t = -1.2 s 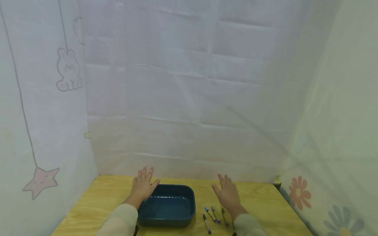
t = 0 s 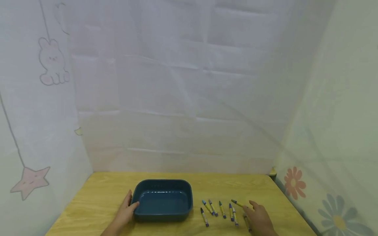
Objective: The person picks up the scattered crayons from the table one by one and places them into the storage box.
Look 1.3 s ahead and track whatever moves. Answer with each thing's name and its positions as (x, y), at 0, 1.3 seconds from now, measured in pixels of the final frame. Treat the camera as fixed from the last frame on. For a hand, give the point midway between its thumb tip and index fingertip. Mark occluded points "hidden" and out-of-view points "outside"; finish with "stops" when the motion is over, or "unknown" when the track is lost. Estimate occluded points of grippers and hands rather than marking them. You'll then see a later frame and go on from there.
gray crayon with yellow wrapper: (247, 224) (241, 203)

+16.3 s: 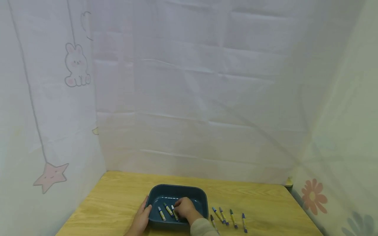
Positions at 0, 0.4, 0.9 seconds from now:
right hand: (178, 210) (185, 199) unknown

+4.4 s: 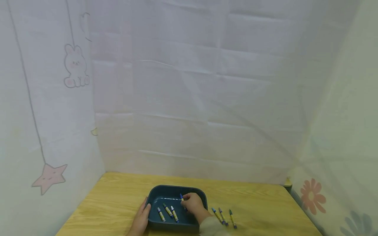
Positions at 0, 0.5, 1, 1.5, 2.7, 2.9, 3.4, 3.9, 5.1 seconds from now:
blue crayon with yellow wrapper: (183, 201) (179, 209) stops
green crayon with yellow wrapper: (233, 219) (233, 219) (233, 219) (233, 219) (233, 219) (233, 219) (232, 218) (234, 217) (200, 191)
right hand: (186, 202) (182, 210) (181, 212) (187, 202) (234, 206) (236, 211) (238, 220) (239, 219) (203, 190)

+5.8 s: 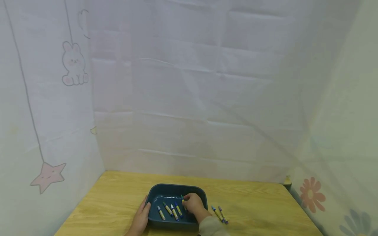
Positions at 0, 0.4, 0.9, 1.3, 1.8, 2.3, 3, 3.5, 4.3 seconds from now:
gray crayon with yellow wrapper: (223, 214) (223, 214) (223, 214) (223, 214) (223, 214) (223, 214) (223, 214) (223, 214) (221, 203)
right hand: (187, 203) (186, 208) (187, 206) (191, 193) (213, 187) (228, 198) (229, 214) (228, 217) (225, 203)

